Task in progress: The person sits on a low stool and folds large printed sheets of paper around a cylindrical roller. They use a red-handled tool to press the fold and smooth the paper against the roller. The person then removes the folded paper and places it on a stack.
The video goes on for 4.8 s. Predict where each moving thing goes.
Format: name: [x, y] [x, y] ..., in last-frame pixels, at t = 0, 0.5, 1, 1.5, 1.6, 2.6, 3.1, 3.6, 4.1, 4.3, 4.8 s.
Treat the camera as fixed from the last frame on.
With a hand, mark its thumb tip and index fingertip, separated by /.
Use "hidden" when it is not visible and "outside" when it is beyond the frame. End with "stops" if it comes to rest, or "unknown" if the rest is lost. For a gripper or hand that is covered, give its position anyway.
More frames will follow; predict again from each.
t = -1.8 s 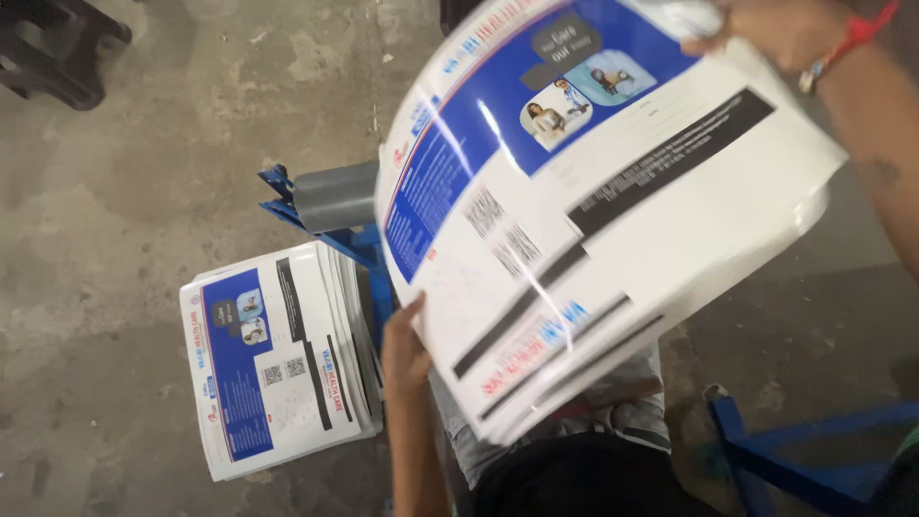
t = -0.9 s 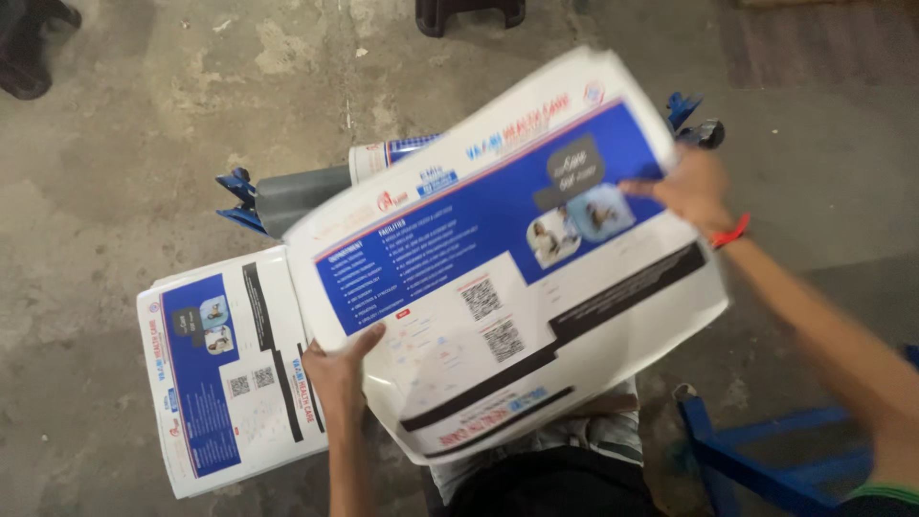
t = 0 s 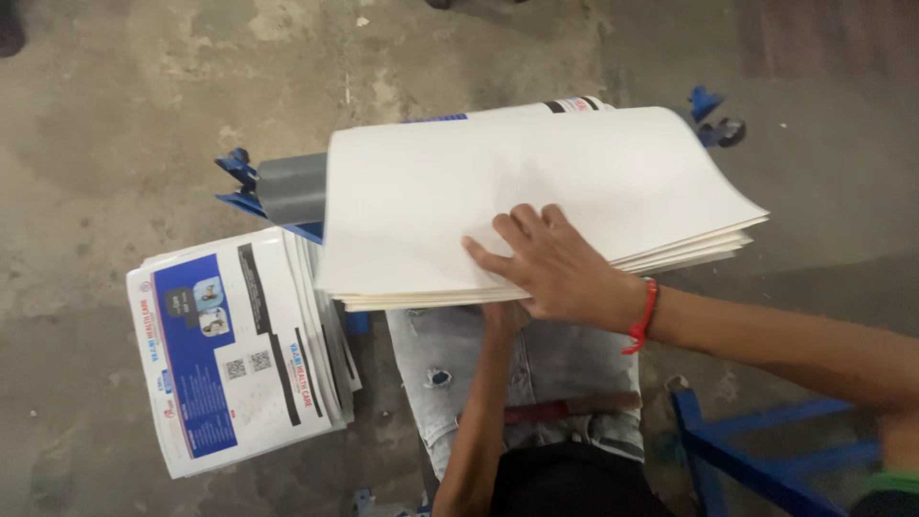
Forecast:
bundle of printed health care sheets: [524, 201] [507, 191] [489, 189] [557, 207] [542, 209] [500, 224] [518, 217] [511, 217] [525, 215] [528, 214] [525, 226]
left hand: [521, 267]/[497, 243] [514, 293]/[521, 293] [477, 302]/[472, 296] [565, 174]/[511, 111] [553, 136]/[503, 82] [336, 250]/[316, 258] [378, 337]/[361, 323] [373, 335]/[375, 327] [377, 326]/[352, 334] [382, 333]/[358, 343] [358, 350]/[361, 356]
right hand: [525, 295]/[465, 245] [485, 168]/[458, 112] [510, 56]/[527, 49] [623, 227]/[622, 230] [605, 253]/[599, 265] [636, 191]/[636, 188] [647, 332]/[636, 316] [648, 305]/[634, 295] [639, 317]/[639, 306] [637, 315]/[645, 302] [646, 338]/[639, 331]

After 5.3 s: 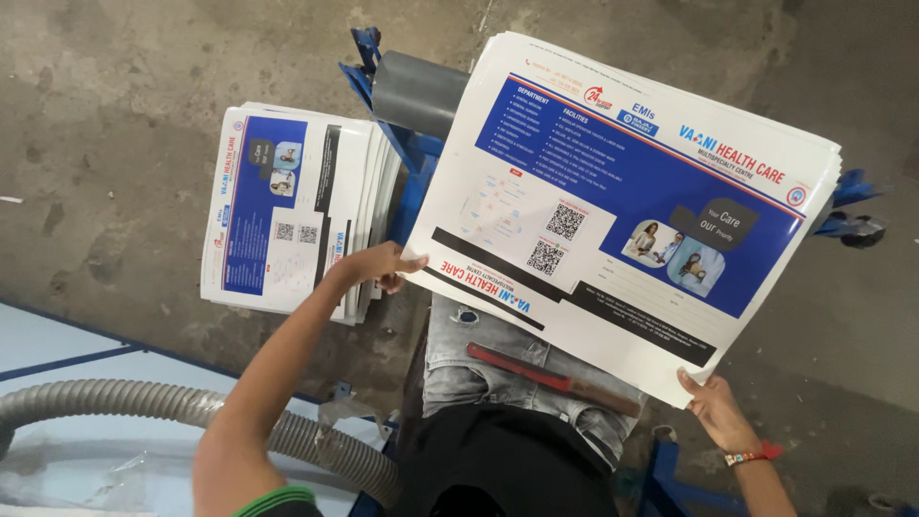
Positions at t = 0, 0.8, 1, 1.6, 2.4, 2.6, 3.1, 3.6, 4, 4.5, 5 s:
bundle of printed health care sheets: [620, 215] [623, 219] [612, 224] [595, 216] [609, 250] [614, 217] [611, 212] [595, 218] [587, 240] [587, 236] [594, 217]
left hand: [427, 264]/[407, 284] [435, 268]/[404, 290] [415, 155]/[400, 151] [508, 12]/[495, 32] [423, 108]/[437, 61] [464, 93]/[457, 49] [514, 90]/[506, 70] [483, 101]/[477, 83] [454, 172]/[484, 135] [508, 163]/[513, 118] [481, 65]/[491, 50]
right hand: [683, 368]/[674, 374] [697, 372]/[711, 407] [756, 330]/[785, 337] [813, 114]/[812, 150] outside outside [822, 220]/[822, 219] [786, 274]/[789, 237] [797, 306]/[780, 261] [761, 242]/[764, 215] [827, 211]/[835, 185]

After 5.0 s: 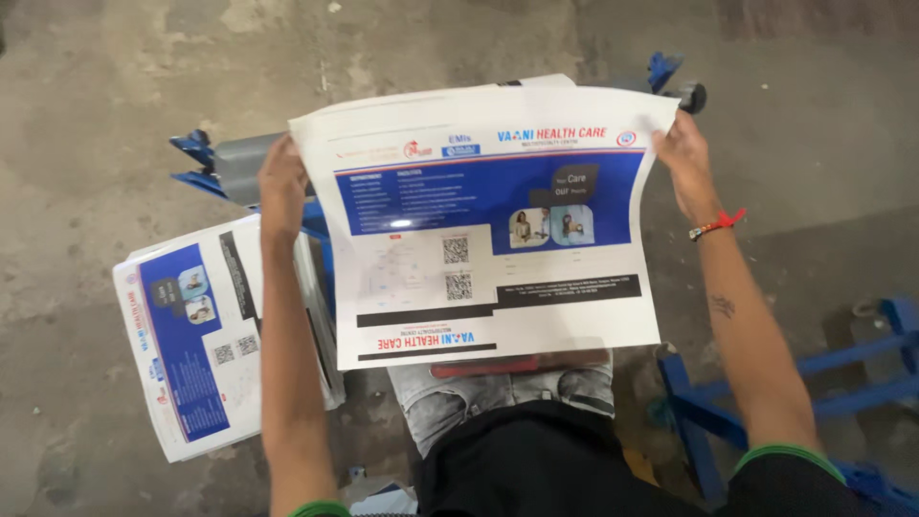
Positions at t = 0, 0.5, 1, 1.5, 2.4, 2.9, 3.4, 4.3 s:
bundle of printed health care sheets: [488, 227] [496, 206] [493, 227] [479, 216] [111, 410] [194, 373] [179, 356] [225, 304]
red blade tool with wooden handle: [517, 363] [517, 363] [517, 363] [517, 363] [517, 363] [517, 363] [529, 383] [560, 179]
left hand: [303, 155]/[307, 136] [194, 156]/[202, 163] [283, 222]/[288, 217] [352, 270]/[304, 224] [241, 436]/[238, 442] [237, 438]/[243, 452] [222, 426]/[227, 442] [430, 117]/[408, 98]
right hand: [659, 140]/[655, 115] [763, 97]/[777, 82] [692, 163]/[685, 155] [614, 231]/[614, 205] [156, 345]/[118, 323] [355, 306]/[356, 298] [509, 349]/[510, 336] [555, 177]/[554, 177]

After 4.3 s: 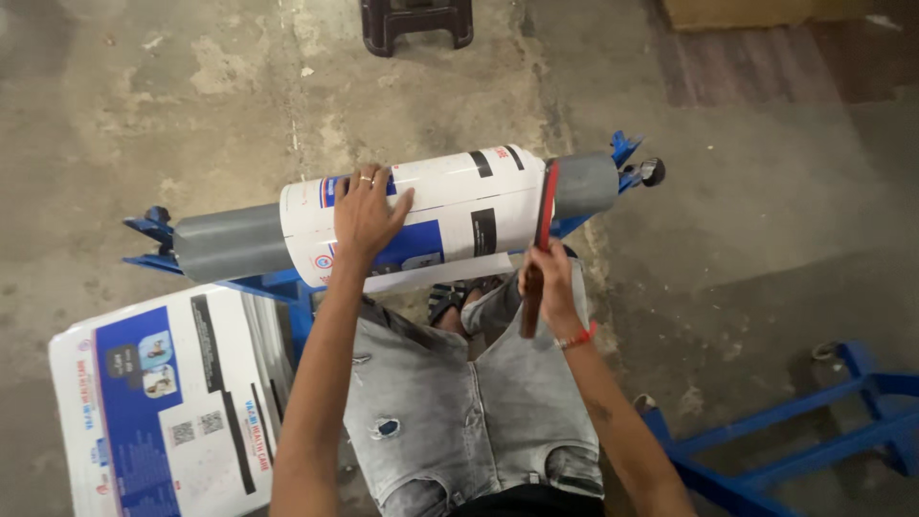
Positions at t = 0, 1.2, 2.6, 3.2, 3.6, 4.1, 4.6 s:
bundle of printed health care sheets: [416, 215] [424, 209] [429, 205] [418, 194] [420, 195] [423, 209] [422, 194]
red blade tool with wooden handle: [540, 247] [538, 238] [420, 279] [435, 326] [549, 241] [408, 327] [482, 274]
gray cylindrical roller: [399, 215] [410, 212] [421, 207] [409, 210] [413, 204] [425, 208] [424, 201]
left hand: [410, 192]/[387, 173] [419, 194]/[401, 166] [428, 195]/[417, 168] [408, 169]/[389, 162] [418, 185]/[400, 174] [419, 223]/[411, 184] [397, 189]/[398, 163]
right hand: [536, 251]/[534, 250] [542, 224]/[541, 229] [423, 248]/[430, 240] [427, 326]/[425, 307] [553, 226]/[550, 234] [398, 292]/[396, 300] [482, 267]/[485, 277]

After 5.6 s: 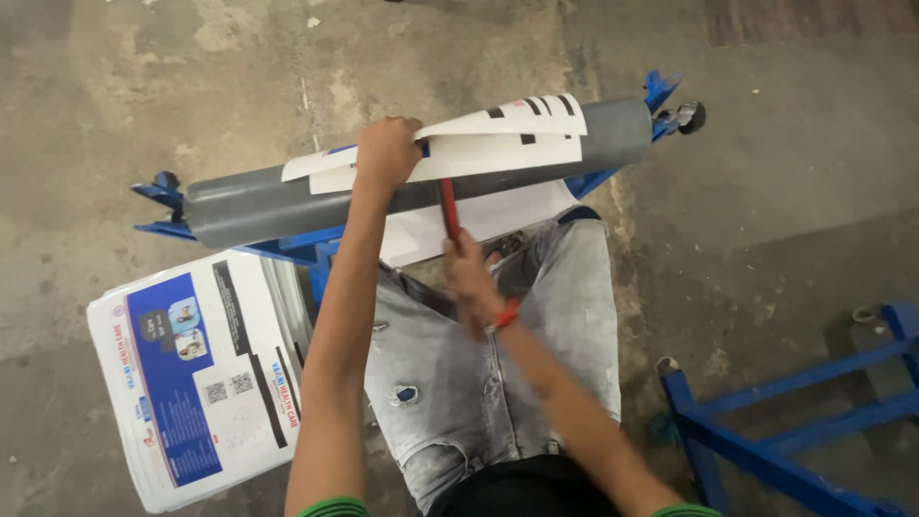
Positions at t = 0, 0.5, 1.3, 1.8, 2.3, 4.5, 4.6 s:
bundle of printed health care sheets: [438, 149] [449, 154] [459, 148] [458, 151] [452, 156] [478, 213] [507, 234]
red blade tool with wooden handle: [459, 256] [496, 222] [501, 213] [481, 212] [533, 206] [492, 502] [492, 502]
left hand: [418, 143]/[419, 137] [427, 150]/[422, 141] [432, 150]/[437, 127] [423, 155]/[432, 123] [415, 159]/[426, 124] [415, 300]/[389, 248] [364, 293]/[326, 258]
right hand: [443, 245]/[442, 248] [475, 206]/[492, 225] [480, 210]/[481, 229] [453, 197]/[452, 213] [521, 235]/[515, 251] [586, 264]/[582, 242] [622, 300]/[615, 286]

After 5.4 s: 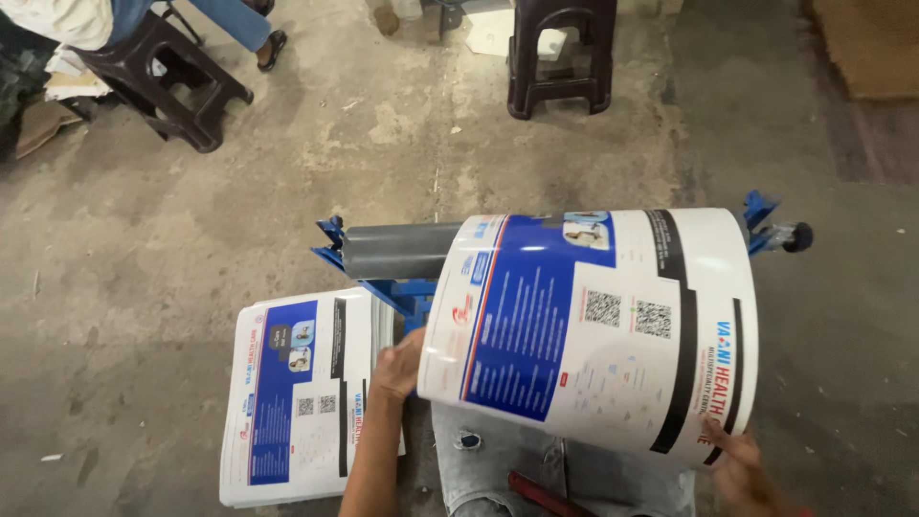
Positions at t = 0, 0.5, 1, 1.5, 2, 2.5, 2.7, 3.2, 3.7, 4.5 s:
bundle of printed health care sheets: [589, 327] [526, 317] [443, 365] [442, 358] [518, 220] [555, 316] [546, 317] [553, 310] [565, 270] [576, 323]
left hand: [410, 341]/[446, 320] [433, 376]/[456, 356] [357, 423]/[379, 424] [366, 392]/[377, 384] [450, 350]/[438, 336] [558, 361]/[562, 353] [557, 384]/[554, 376] [533, 417]/[530, 414] [528, 241]/[493, 211] [415, 284]/[420, 286]
right hand: [710, 416]/[699, 404] [567, 443]/[563, 426] [576, 348]/[564, 356] [522, 333]/[499, 326] [635, 177]/[667, 167] [585, 392]/[531, 373] [581, 342]/[530, 325] [546, 203]/[527, 174] [631, 306]/[631, 289] [711, 382]/[696, 374]

